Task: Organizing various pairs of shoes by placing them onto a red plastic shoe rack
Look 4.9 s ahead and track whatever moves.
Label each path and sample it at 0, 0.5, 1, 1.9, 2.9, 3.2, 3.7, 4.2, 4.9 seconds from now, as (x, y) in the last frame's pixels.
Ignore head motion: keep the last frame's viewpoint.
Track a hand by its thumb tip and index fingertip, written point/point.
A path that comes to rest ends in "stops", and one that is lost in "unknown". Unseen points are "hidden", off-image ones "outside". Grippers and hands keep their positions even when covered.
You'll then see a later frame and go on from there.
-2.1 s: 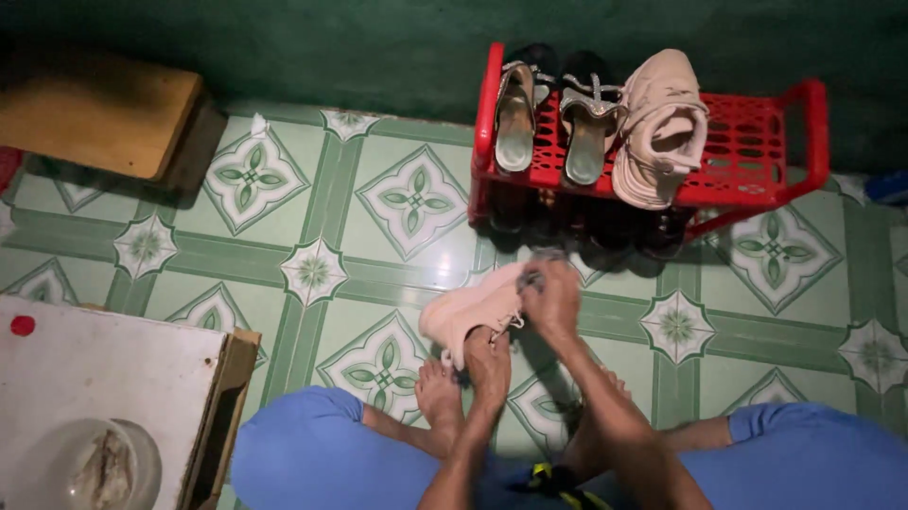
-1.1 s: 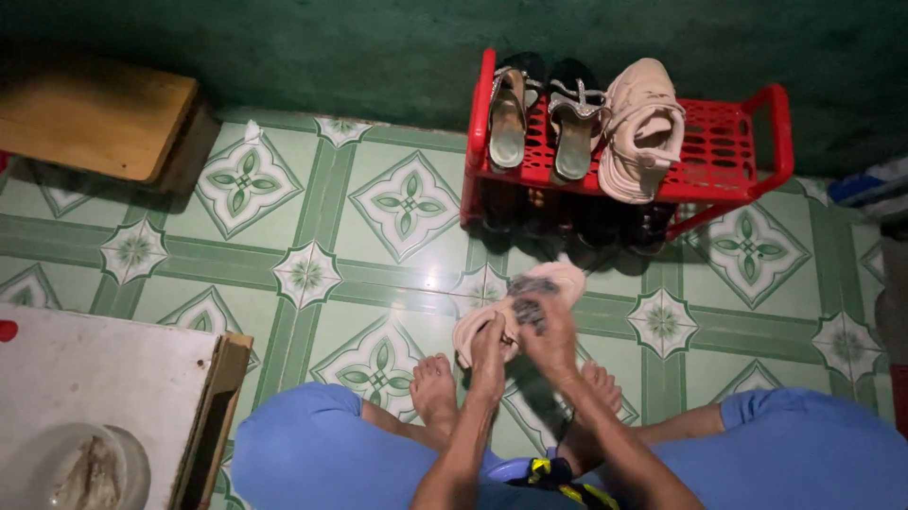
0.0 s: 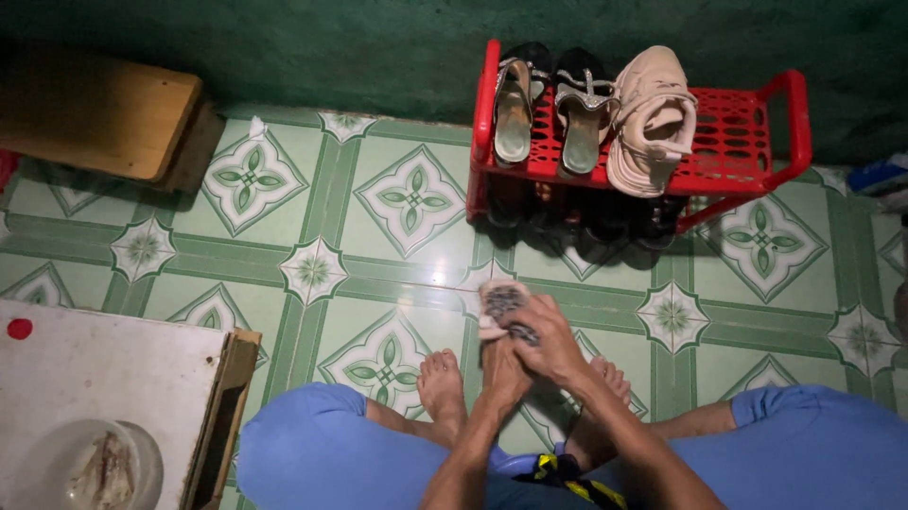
pink sneaker: (497, 307) (516, 313) (487, 328) (493, 315) (490, 298) (528, 353) (495, 308) (536, 298) (543, 318)
black-and-white patterned cloth: (508, 309) (510, 311) (540, 327) (536, 332) (531, 307) (516, 262) (513, 355) (494, 318) (588, 289)
left hand: (541, 351)/(535, 340) (537, 360)/(539, 334) (518, 343)/(517, 339) (499, 347)/(483, 326) (495, 338)/(478, 316) (503, 349)/(502, 321) (494, 337)/(484, 318) (501, 348)/(506, 330) (502, 349)/(508, 319)
right hand: (517, 339)/(509, 322) (518, 332)/(511, 316) (530, 339)/(546, 325) (524, 331)/(526, 312) (521, 343)/(518, 322) (510, 293)/(512, 277) (522, 379)/(514, 364) (512, 339)/(502, 325) (579, 295)/(584, 282)

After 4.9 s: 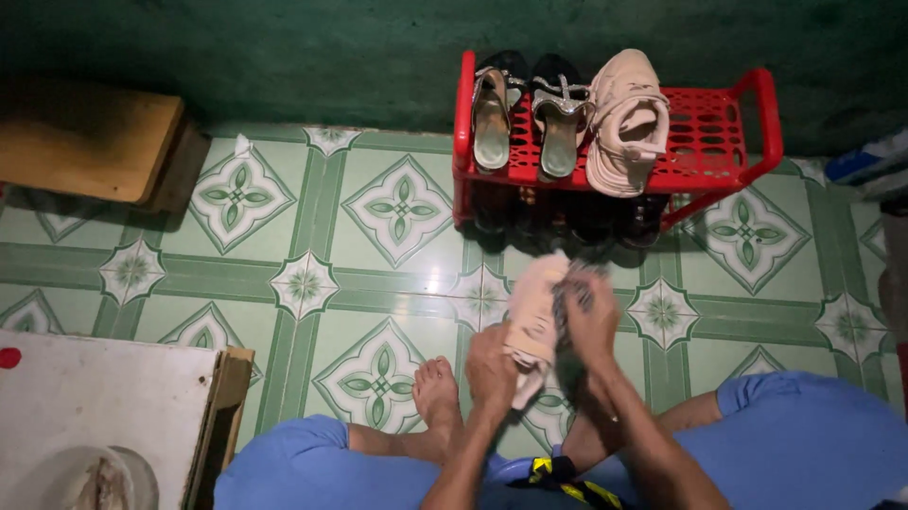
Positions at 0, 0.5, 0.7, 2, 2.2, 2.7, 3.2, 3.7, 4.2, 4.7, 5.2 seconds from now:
pink sneaker: (536, 319) (546, 306) (520, 346) (742, 118) (717, 109) (703, 124) (711, 122) (694, 118) stops
black-and-white patterned cloth: (579, 288) (485, 323) (529, 293) (643, 352) (647, 346) (643, 346) (634, 349) (627, 364) (625, 353) (554, 355) (556, 338)
left hand: (498, 351)/(502, 322) (504, 346)/(476, 307) (504, 348)/(481, 306) (718, 163)/(726, 120) (709, 134)/(728, 92) (696, 111)/(704, 100) (744, 120)/(747, 101) (673, 301)/(672, 278) (556, 316)/(552, 299) (516, 202)/(505, 199) (508, 200)/(509, 190)
right hand: (570, 294)/(574, 281) (482, 337)/(470, 314) (539, 302)/(528, 272) (667, 351)/(661, 336) (656, 343)/(659, 329) (645, 344)/(646, 331) (639, 349)/(639, 333) (631, 356)/(634, 343) (640, 350)/(639, 332) (568, 356)/(581, 347) (561, 338)/(561, 327)

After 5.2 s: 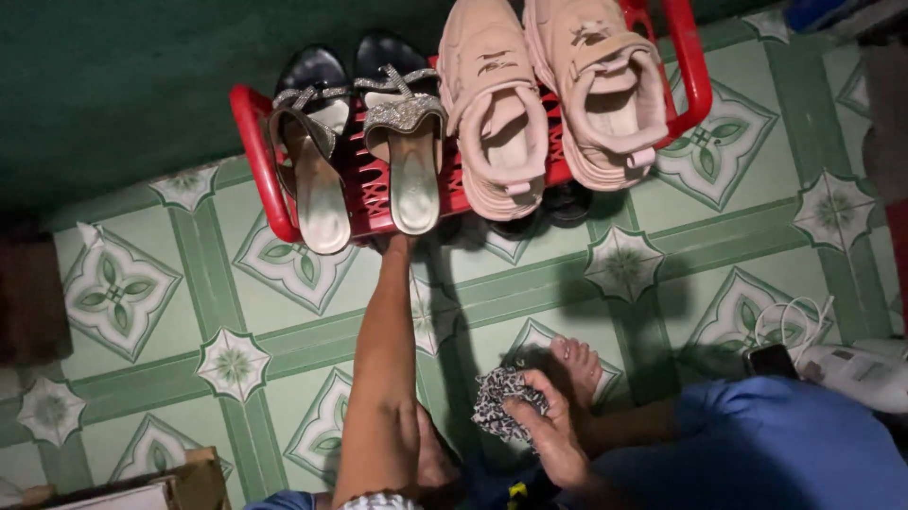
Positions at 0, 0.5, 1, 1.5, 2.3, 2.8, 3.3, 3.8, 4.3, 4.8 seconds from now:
black-and-white patterned cloth: (505, 404) (502, 406) (489, 460) (500, 443) (511, 426) (520, 426) (522, 421) (514, 423) (488, 462) hidden
black loafer with tan insole: (385, 251) (390, 264) (404, 339) (409, 330) (400, 317) stops
black loafer with tan insole: (449, 240) (454, 250) (466, 327) (460, 317) (449, 302) stops
black two-strap slide sandal: (511, 227) (511, 227) (511, 227) (511, 227) (511, 227) (492, 240) (506, 252) (523, 267) (548, 288) (524, 316)
black two-strap slide sandal: (567, 205) (567, 205) (567, 205) (567, 205) (567, 205) (567, 205) (567, 205) (576, 220) (622, 282) (592, 331)
left hand: (427, 198)/(426, 181) (423, 248)/(410, 245) (450, 383)/(439, 387) (446, 357)/(435, 354) (533, 257)/(535, 216) (546, 241)/(542, 206) (538, 230)/(532, 200) (560, 212)/(546, 200) (597, 312)/(586, 308) (585, 362)/(573, 354)
right hand: (510, 403)/(509, 385) (505, 410)/(505, 390) (490, 455)/(509, 420) (503, 444)/(517, 417) (508, 423)/(510, 406) (510, 428)/(510, 410) (509, 432)/(512, 420) (508, 430)/(512, 415) (480, 470)/(481, 432) (486, 465)/(482, 446)

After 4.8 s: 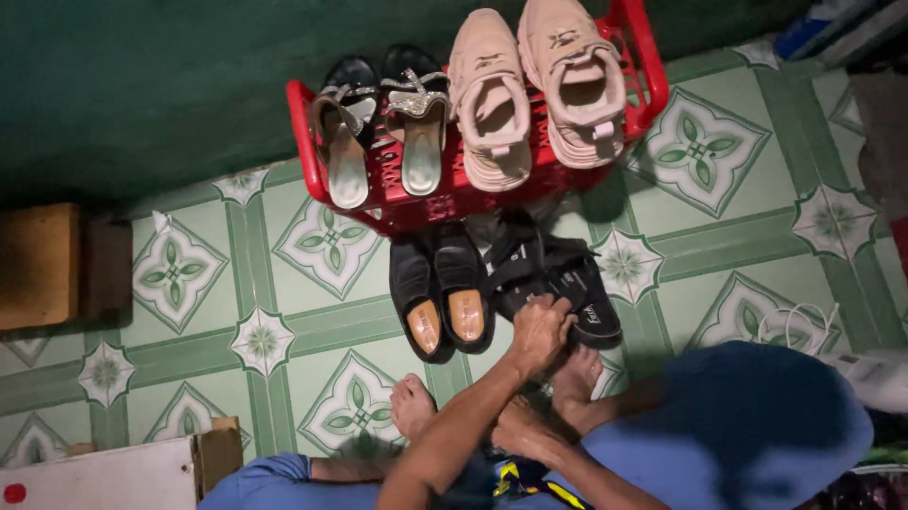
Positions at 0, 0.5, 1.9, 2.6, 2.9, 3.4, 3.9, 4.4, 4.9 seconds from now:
black-and-white patterned cloth: hidden hidden (410, 354) (427, 327) (456, 307) (424, 358) (469, 348) (467, 345) (493, 380)
black loafer with tan insole: (417, 297) (417, 297) (426, 345) (441, 338) (460, 364) (462, 353) (424, 327) (448, 314) (427, 331)
black two-strap slide sandal: (580, 288) (577, 272) (587, 256) stops
left hand: (575, 317)/(565, 312) (561, 326)/(559, 312) (396, 321)/(427, 324) (481, 410)/(472, 408) (487, 427)/(482, 421) (488, 413)/(483, 410) (457, 369)/(450, 370) (417, 324)/(424, 321) (453, 357)/(445, 351)
right hand: (487, 419)/(485, 405) (492, 420)/(491, 398) (431, 368)/(411, 355) (445, 340)/(423, 327) (481, 308)/(462, 291) (445, 355)/(423, 360) (472, 355)/(470, 323) (460, 384)/(451, 358) (467, 374)/(459, 347)

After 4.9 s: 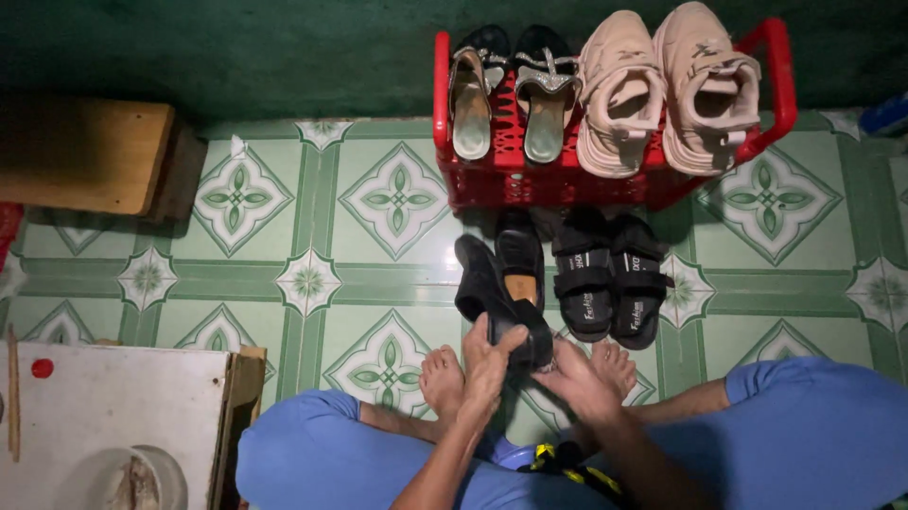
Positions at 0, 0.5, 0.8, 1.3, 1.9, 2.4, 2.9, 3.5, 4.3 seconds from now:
black-and-white patterned cloth: (546, 363) (515, 291) (527, 286) (555, 339) (535, 338) (542, 342) (544, 354) (543, 354) (559, 304)
black loafer with tan insole: (497, 300) (515, 319) (511, 323) (516, 220) (483, 195) stops
black loafer with tan insole: (519, 262) (519, 262) (519, 262) (519, 262) (519, 262) (519, 262) (534, 261) (520, 288) (532, 292)
left hand: (520, 328)/(509, 323) (520, 394)/(517, 371) (513, 388)/(512, 377) (530, 274)/(529, 253) (512, 209)/(510, 188) (517, 215)/(512, 204) (530, 336)/(527, 314) (516, 335)/(516, 321) (530, 320)/(531, 321)
right hand: (522, 351)/(518, 326) (526, 324)/(512, 301) (547, 320)/(529, 301) (555, 362)/(544, 339) (537, 358)/(530, 336) (538, 350)/(534, 338) (542, 344)/(540, 331) (540, 346)/(537, 333) (551, 333)/(547, 303)

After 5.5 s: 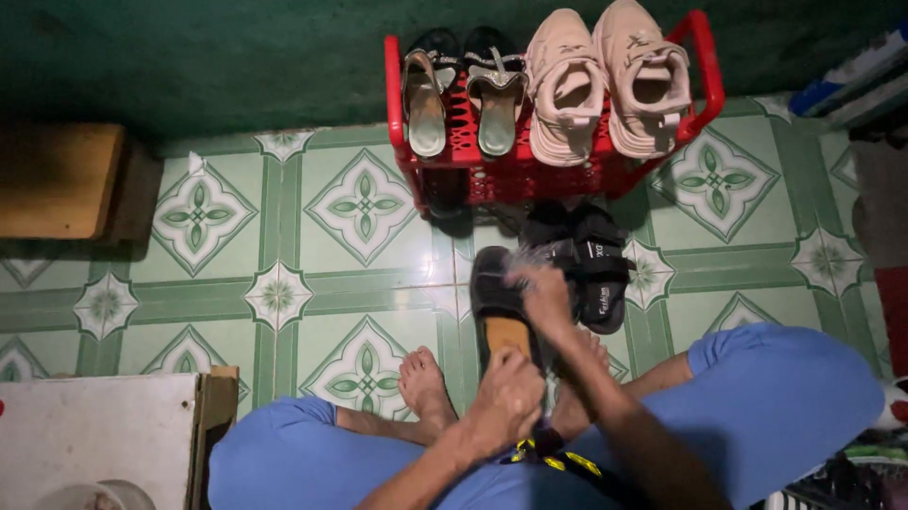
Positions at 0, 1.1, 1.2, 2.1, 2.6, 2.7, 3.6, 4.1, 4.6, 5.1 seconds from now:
black-and-white patterned cloth: (531, 264) (492, 252) (493, 253) (497, 251) (436, 304) (458, 271) (456, 282) (530, 291) (543, 299) (527, 314)
black loafer with tan insole: (502, 315) (478, 323) (476, 325) (486, 328) (442, 292) (444, 286) (429, 299) (488, 271) (517, 211) (509, 196)
left hand: (537, 409)/(531, 397) (489, 383)/(484, 377) (486, 378)/(483, 369) (495, 387)/(491, 388) (470, 335)/(467, 333) (467, 304)/(460, 306) (427, 279)/(449, 296) (507, 326)/(497, 325) (530, 252)/(534, 240) (522, 213)/(527, 187)
right hand: (528, 293)/(511, 280) (495, 261)/(484, 251) (487, 267)/(476, 262) (505, 261)/(494, 249) (472, 303)/(447, 292) (483, 289)/(466, 267) (466, 319)/(447, 294) (520, 274)/(512, 272) (556, 311)/(551, 297) (537, 316)/(530, 306)

